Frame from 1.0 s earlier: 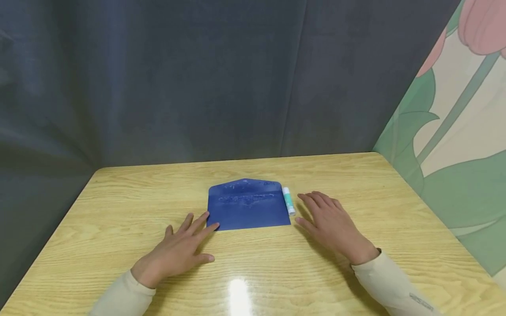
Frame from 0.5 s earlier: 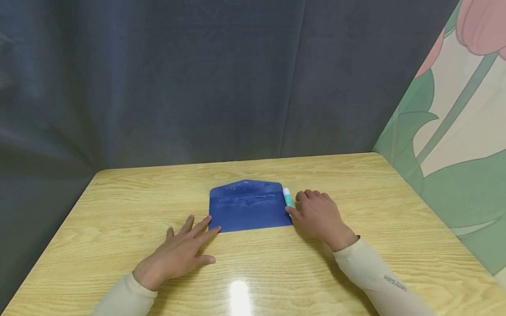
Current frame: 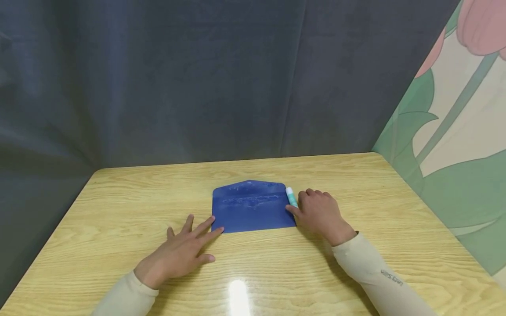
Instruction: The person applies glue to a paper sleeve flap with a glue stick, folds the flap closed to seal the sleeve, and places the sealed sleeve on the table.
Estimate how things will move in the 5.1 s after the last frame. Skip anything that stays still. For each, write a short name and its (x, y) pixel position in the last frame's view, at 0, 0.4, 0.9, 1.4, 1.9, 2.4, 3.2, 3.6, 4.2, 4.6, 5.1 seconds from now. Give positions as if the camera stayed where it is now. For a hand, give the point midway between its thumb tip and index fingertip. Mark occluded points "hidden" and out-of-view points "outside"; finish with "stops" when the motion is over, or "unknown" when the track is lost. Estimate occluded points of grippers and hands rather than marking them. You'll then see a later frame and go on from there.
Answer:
green and white glue stick: (293, 200) (297, 199) (301, 200) (301, 205) (285, 220) (266, 239) (260, 248) (263, 254) stops
white glue stick cap: (289, 190) (292, 190) (293, 193) (291, 201) (272, 219) (253, 240) (246, 249) (250, 253) stops
left hand: (224, 241) (224, 236) (225, 237) (223, 234) (225, 234) (245, 243) (259, 255) (263, 259) (261, 263) stops
right hand: (303, 210) (308, 208) (315, 210) (315, 212) (298, 222) (280, 240) (269, 250) (267, 256) (269, 262) stops

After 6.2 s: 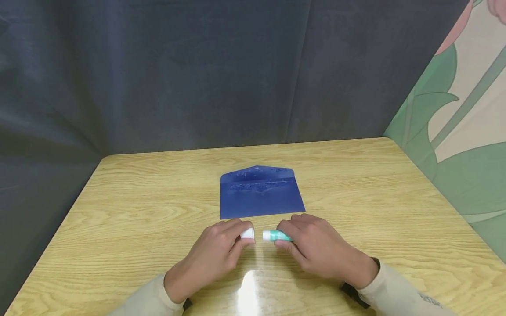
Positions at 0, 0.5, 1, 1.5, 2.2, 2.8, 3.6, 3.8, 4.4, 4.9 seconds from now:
green and white glue stick: (279, 235) (278, 238) (277, 241) (275, 243) (282, 241) (294, 222) (267, 258) (274, 243) (275, 236) (268, 243)
white glue stick cap: (247, 233) (247, 230) (245, 232) (238, 250) (197, 212) (196, 195) stops
left hand: (259, 242) (258, 233) (255, 236) (247, 256) (207, 215) (204, 196) (206, 187) (219, 203) (262, 237) (268, 243)
right hand: (284, 243) (283, 243) (282, 247) (281, 248) (287, 245) (302, 227) (275, 260) (280, 247) (279, 239) (273, 245)

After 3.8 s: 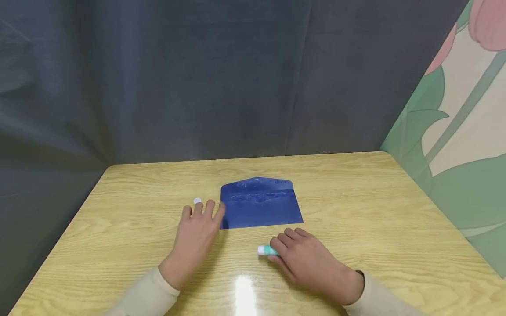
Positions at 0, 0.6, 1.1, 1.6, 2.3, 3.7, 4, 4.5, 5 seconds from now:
green and white glue stick: (272, 251) (273, 245) (267, 251) (265, 247) (259, 235) (261, 237) (263, 240) (262, 238) (260, 235)
left hand: (219, 211) (260, 245) (266, 251) (264, 250) (256, 239) (258, 243) (261, 245) (260, 244) (258, 240)
right hand: (278, 255) (277, 248) (271, 253) (272, 249) (277, 235) (282, 239) (288, 242) (278, 235) (278, 234)

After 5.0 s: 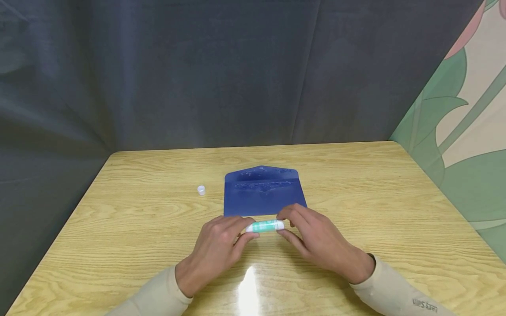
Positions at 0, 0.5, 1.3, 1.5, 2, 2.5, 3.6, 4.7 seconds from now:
green and white glue stick: (265, 226) (266, 230) (266, 230) (266, 231) (264, 228) (264, 229) (267, 231) (277, 248)
left hand: (262, 231) (263, 236) (263, 236) (263, 236) (262, 234) (262, 233) (265, 236) (271, 247)
right hand: (283, 226) (285, 229) (284, 231) (287, 231) (285, 228) (284, 230) (287, 229) (280, 253)

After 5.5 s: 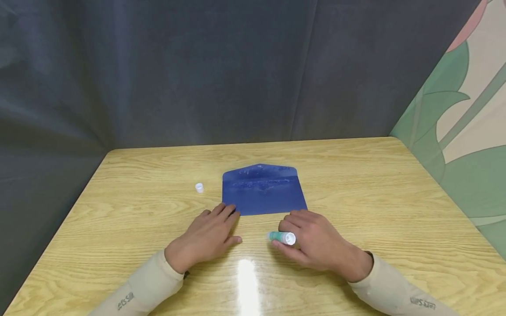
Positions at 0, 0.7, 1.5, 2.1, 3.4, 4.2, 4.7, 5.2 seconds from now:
blue paper envelope: (263, 190) (268, 210) (271, 217) stops
green and white glue stick: (281, 237) (283, 228) (255, 199) (238, 199) (263, 197) (311, 198) (316, 197) (303, 200)
left hand: (246, 226) (254, 246) stops
right hand: (285, 239) (287, 231) (261, 207) (243, 206) (270, 206) (318, 205) (323, 204) (310, 207)

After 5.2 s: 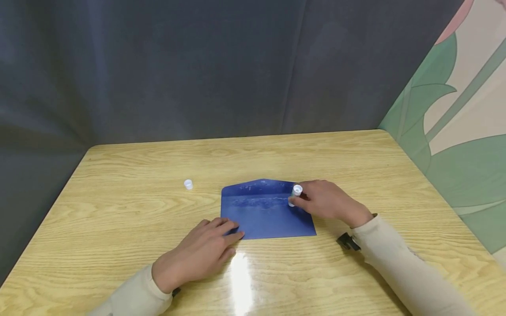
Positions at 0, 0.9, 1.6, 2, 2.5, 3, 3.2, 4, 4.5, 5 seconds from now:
green and white glue stick: (295, 195) (245, 196) (227, 196) (226, 195) (224, 196) (241, 195) (250, 195) (297, 195) (308, 193) (297, 190)
right hand: (302, 202) (252, 203) (236, 203) (232, 202) (231, 203) (248, 203) (257, 203) (305, 202) (316, 200) (304, 195)

